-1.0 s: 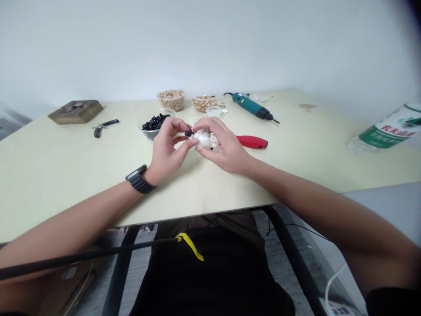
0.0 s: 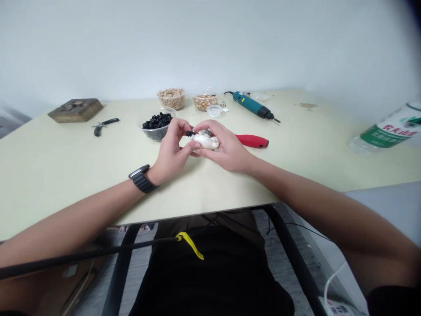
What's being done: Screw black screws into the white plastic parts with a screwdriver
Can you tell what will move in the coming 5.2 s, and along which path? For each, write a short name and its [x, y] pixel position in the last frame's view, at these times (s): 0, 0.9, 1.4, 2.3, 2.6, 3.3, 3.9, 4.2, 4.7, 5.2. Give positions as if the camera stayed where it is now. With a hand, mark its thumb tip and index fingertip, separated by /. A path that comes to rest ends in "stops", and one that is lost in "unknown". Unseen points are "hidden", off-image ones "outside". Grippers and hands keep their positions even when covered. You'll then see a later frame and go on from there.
white plastic motor assembly with black fittings: [206, 140] [194, 139] [187, 149] [186, 160] [186, 161] [183, 167] stops
red-handled screwdriver: [241, 140] [237, 138] [235, 123] [230, 132] [230, 135] [232, 145] [235, 148] [234, 149] [235, 149] [238, 142]
left hand: [202, 149]/[188, 133] [190, 137]/[179, 128] [183, 143]/[180, 134] [183, 149]/[184, 141] [184, 152]/[184, 142] [183, 159]/[182, 149] [185, 161]/[184, 151] stops
right hand: [196, 150]/[193, 135] [241, 146]/[245, 139] [235, 136]/[235, 128] [232, 140]/[227, 134] [230, 142]/[227, 137] [232, 152]/[234, 147] [235, 160]/[241, 151] [232, 154]/[240, 158] [233, 160]/[238, 155] [236, 159]/[236, 152]

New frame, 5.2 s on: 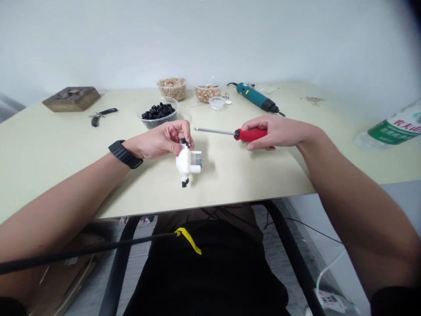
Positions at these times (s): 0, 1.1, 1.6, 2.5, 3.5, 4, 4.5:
white plastic motor assembly with black fittings: [186, 162] [201, 138] [182, 133] stops
red-handled screwdriver: [241, 135] [221, 124] [227, 130] stops
left hand: [188, 152]/[184, 142] [222, 143]/[206, 133] [188, 130]/[181, 121] [185, 136]/[183, 120] [187, 138]/[186, 120] [188, 136]/[186, 121] [189, 137]/[185, 128]
right hand: [238, 153]/[239, 146] [210, 142]/[215, 130] [225, 138]/[222, 133] [224, 138]/[222, 133] [225, 139]/[223, 134] [225, 139]/[224, 134] [228, 135]/[228, 131]

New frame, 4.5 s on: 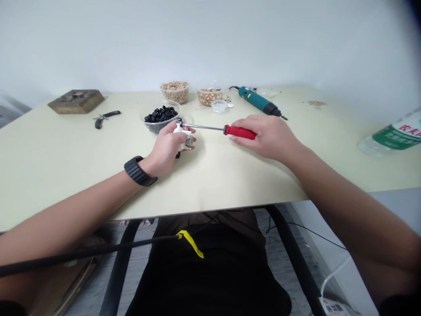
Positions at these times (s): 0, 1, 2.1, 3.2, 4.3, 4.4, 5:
red-handled screwdriver: [230, 130] [231, 132] [233, 133] [229, 138] [232, 143] [231, 141] [232, 138]
right hand: [230, 138]/[230, 133] [232, 137]/[232, 137] [231, 141]/[234, 140] [226, 147]/[230, 144] [224, 146]/[233, 151] [225, 152]/[233, 147] [226, 147]/[235, 146]

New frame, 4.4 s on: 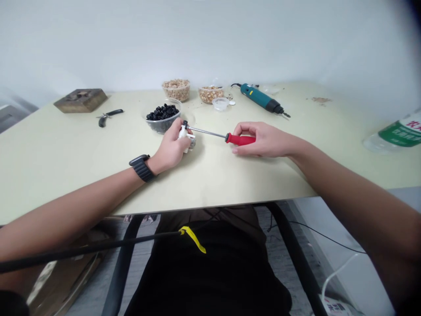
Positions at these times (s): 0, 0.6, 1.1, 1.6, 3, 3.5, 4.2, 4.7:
red-handled screwdriver: [233, 139] [234, 136] [233, 133] [232, 131] [232, 129] [232, 131] stops
right hand: [227, 149]/[235, 145] [228, 144]/[237, 144] [231, 137]/[231, 139] [230, 136]/[232, 137] [231, 136]/[230, 133] [228, 137]/[232, 141] [231, 134]/[232, 134] [230, 142]/[235, 137]

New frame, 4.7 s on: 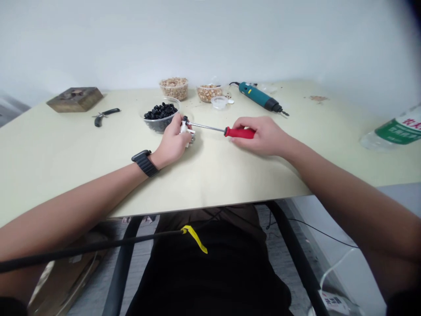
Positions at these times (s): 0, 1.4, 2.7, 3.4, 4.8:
white plastic motor assembly with black fittings: [187, 132] [187, 132] [205, 143] [226, 142] [217, 149]
red-handled screwdriver: [231, 133] [229, 135] [215, 130] [232, 121] [231, 119]
left hand: [190, 138]/[186, 129] [190, 139]/[187, 129] [204, 132]/[199, 135] [217, 139]/[208, 138] [223, 163]/[220, 138]
right hand: [229, 141]/[233, 136] [221, 144]/[233, 142] [203, 150]/[208, 138] [225, 144]/[224, 133] [219, 141]/[223, 129]

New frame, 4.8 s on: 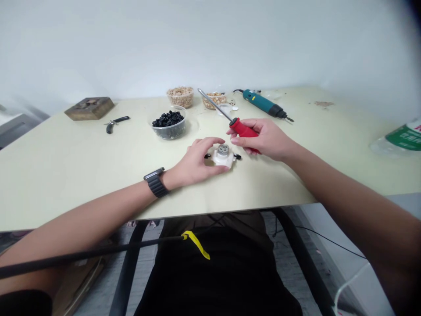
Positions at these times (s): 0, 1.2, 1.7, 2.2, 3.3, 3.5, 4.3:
red-handled screwdriver: [237, 126] [236, 142] stops
left hand: [229, 169]/[225, 144] [229, 166]/[233, 147] [248, 154]/[242, 135] [228, 167]/[228, 157] [226, 166]/[227, 156] [227, 166]/[228, 157] [202, 151]/[214, 132]
right hand: [225, 148]/[229, 135] [230, 132]/[221, 128] [181, 189]/[169, 175] [208, 134]/[197, 132] [229, 138]/[227, 140] [233, 135]/[217, 134] [241, 136]/[229, 135]

